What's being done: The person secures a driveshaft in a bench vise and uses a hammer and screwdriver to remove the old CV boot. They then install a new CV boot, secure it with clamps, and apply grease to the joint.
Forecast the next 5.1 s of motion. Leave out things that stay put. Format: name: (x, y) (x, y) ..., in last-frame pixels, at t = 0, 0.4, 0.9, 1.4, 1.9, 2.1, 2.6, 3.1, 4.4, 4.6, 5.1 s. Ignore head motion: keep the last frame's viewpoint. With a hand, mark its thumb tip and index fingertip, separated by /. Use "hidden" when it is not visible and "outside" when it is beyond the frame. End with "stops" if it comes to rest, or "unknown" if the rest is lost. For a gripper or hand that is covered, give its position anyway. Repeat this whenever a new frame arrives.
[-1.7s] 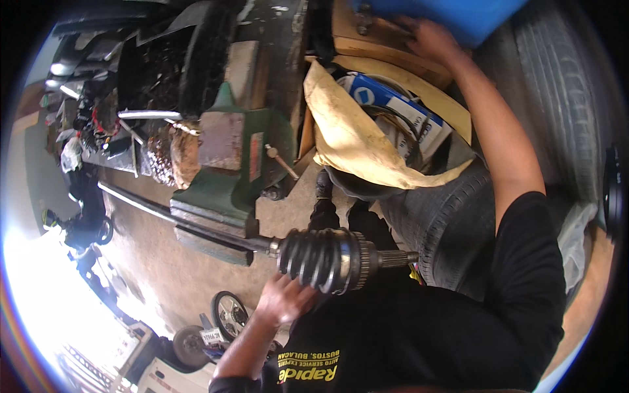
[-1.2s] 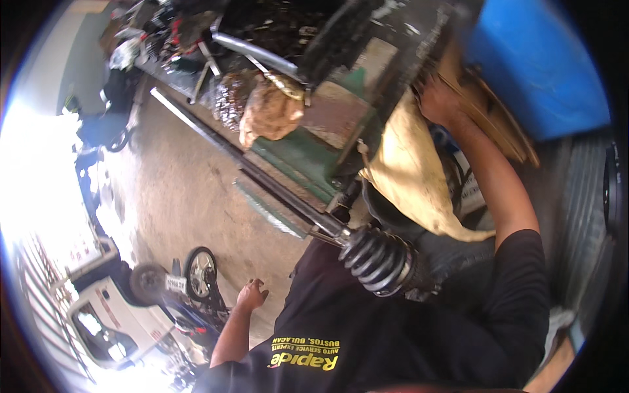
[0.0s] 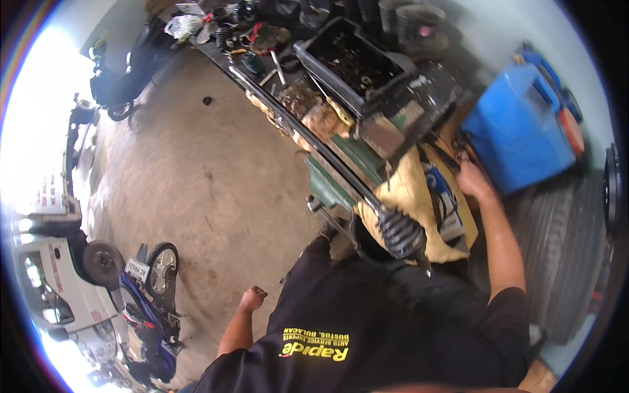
yellow sack: (413, 201) (413, 201) (413, 201) (413, 201) (410, 224) (404, 227) (396, 236) (407, 220) (369, 198) stops
black long-handled hammer: (444, 159) (472, 157) (442, 130) (429, 119) (415, 110) stops
left hand: (265, 293)/(261, 294) (260, 288)/(265, 286) (226, 198)/(228, 199) (243, 206)/(244, 209) (299, 244)/(303, 235) (341, 256)/(350, 241) (379, 228)/(384, 232) (366, 254)/(366, 248) (345, 237)/(357, 236) stops
right hand: (456, 168)/(459, 156) (501, 195)/(506, 181) (443, 137)/(452, 127) (471, 218)/(478, 206) (391, 256)/(396, 239) (388, 256)/(389, 246) (393, 261)/(397, 257) (447, 222)/(449, 219) (364, 282)/(367, 279) (378, 274)/(381, 270) (379, 266)/(381, 263)

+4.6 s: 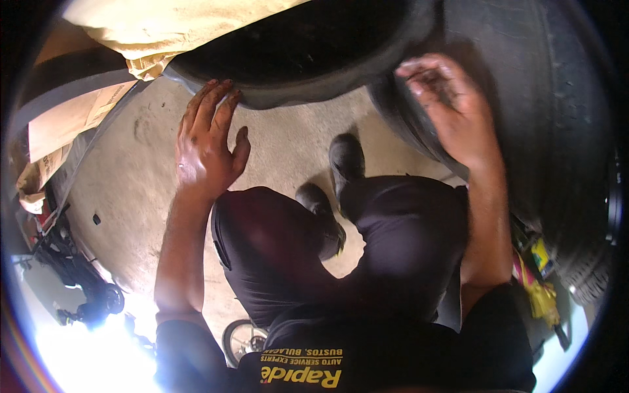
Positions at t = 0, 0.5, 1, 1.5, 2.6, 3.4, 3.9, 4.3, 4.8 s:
black plastic basin: (300, 54) (278, 63) (285, 45) (262, 31) (266, 50) (181, 5) (181, 5) (181, 5) hidden
left hand: (233, 128)/(239, 91) (242, 129)/(240, 90) (247, 121)/(235, 93) (259, 118)/(239, 95) (244, 116)/(231, 88) unknown
right hand: (415, 84)/(407, 64) (391, 62)/(382, 50) (392, 77)/(390, 63) (391, 75)/(393, 62) (378, 64)/(380, 44) unknown

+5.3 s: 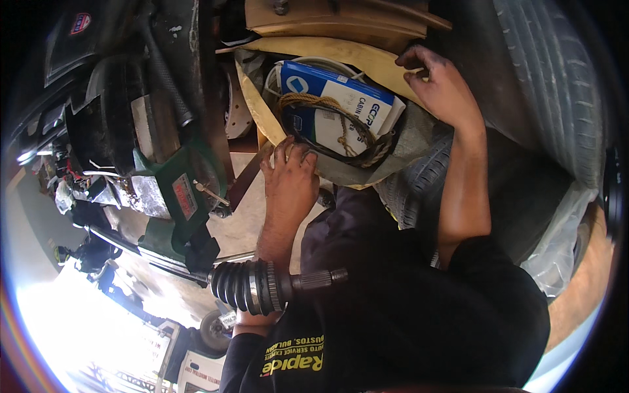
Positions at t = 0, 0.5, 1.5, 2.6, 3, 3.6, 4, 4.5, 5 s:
yellow sack: (334, 133) (328, 132) (324, 129) (333, 109) (323, 116) (341, 132) (335, 140) (332, 134) (329, 129)
blue and white cabin filter box: (336, 108) (336, 108) (321, 111) (319, 148) (318, 156) (336, 192) (332, 203) stops
coiled white cable: (319, 65) (277, 80) (330, 167) stops
left hand: (310, 175)/(311, 153) (302, 165)/(294, 149) (301, 167)/(293, 155) (306, 172)/(315, 135) (305, 182)/(312, 151) (335, 212)/(340, 180) (326, 224)/(336, 199) stops
right hand: (406, 80)/(398, 61) (286, 69)/(287, 64) (351, 109)/(357, 73) (397, 75)/(394, 55) (353, 66)/(359, 47) (366, 151)/(368, 135) (369, 172)/(371, 161) (369, 168)/(368, 156) (368, 157)/(370, 147)

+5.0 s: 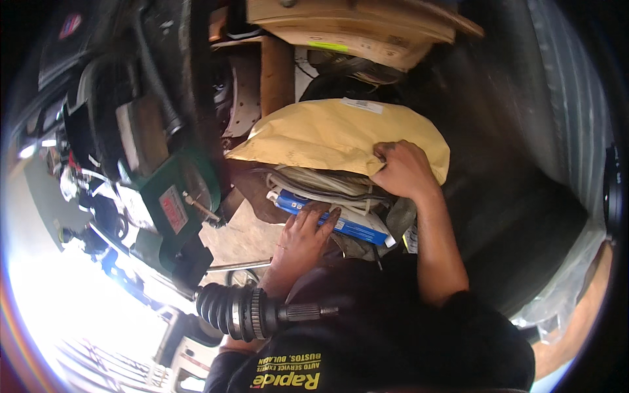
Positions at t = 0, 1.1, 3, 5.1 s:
yellow sack: (334, 142) (270, 177) stops
blue and white cabin filter box: (332, 219) (331, 100) stops
left hand: (326, 236)/(338, 210) (271, 288)/(268, 279) (181, 236)/(184, 235) (45, 285)/(42, 280)
right hand: (377, 172)/(380, 160) (430, 80)/(434, 64) (110, 66)/(120, 34) (59, 335)/(58, 336)

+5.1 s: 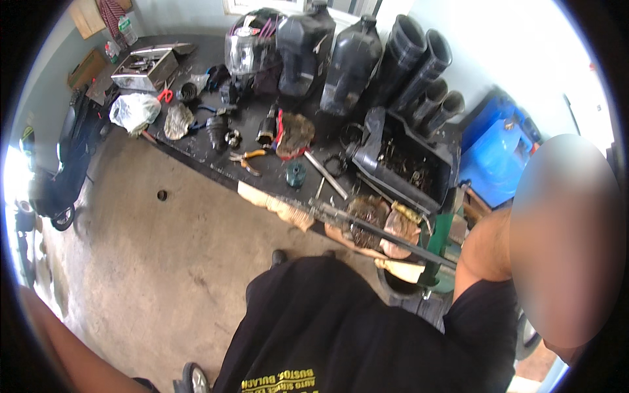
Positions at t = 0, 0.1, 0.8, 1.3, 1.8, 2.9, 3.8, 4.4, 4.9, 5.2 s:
yellow-handled screwdriver: (398, 206) (398, 206) (397, 205) (397, 207) (476, 283) (509, 314) (524, 290) (525, 279) (517, 281) (516, 283)
left hand: (73, 78)/(78, 66) (90, 74)/(94, 63) unknown
right hand: (525, 241)/(535, 238) (533, 199)/(547, 193) (417, 220)/(417, 219) (408, 217)/(410, 218) (470, 302)/(477, 295) (511, 318)/(518, 312) (527, 297)/(533, 286) (528, 280)/(536, 269) (519, 284)/(524, 277) (518, 286)/(523, 279)

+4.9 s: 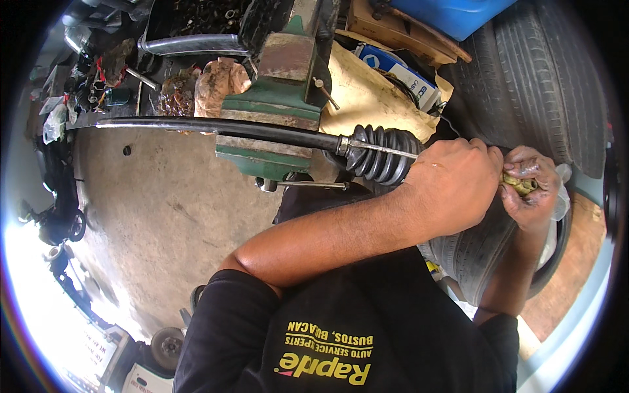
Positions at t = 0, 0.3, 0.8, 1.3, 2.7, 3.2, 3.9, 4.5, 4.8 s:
wooden-handled ball-peen hammer: (423, 28) (423, 28) (423, 28) (423, 28) (423, 28) (423, 28) (437, 27) (426, 199) (410, 206)
yellow-handled screwdriver: (496, 177) (495, 180) (492, 182) (486, 186) (185, 69) (219, 70) stops
left hand: (482, 182)/(478, 163) (479, 183)/(476, 166) (477, 184)/(475, 169) (471, 188)/(469, 173) (167, 80)/(180, 58) (193, 74)/(201, 55) (225, 224)/(217, 204) (371, 223)/(359, 138) (373, 221)/(364, 148)
right hand: (501, 188)/(513, 173) (498, 190)/(511, 174) (496, 193)/(508, 177) (489, 199)/(500, 182) (462, 131)/(460, 127) (436, 85)/(439, 74) (439, 52)/(440, 51) (392, 264)/(438, 225) (379, 272)/(418, 239)

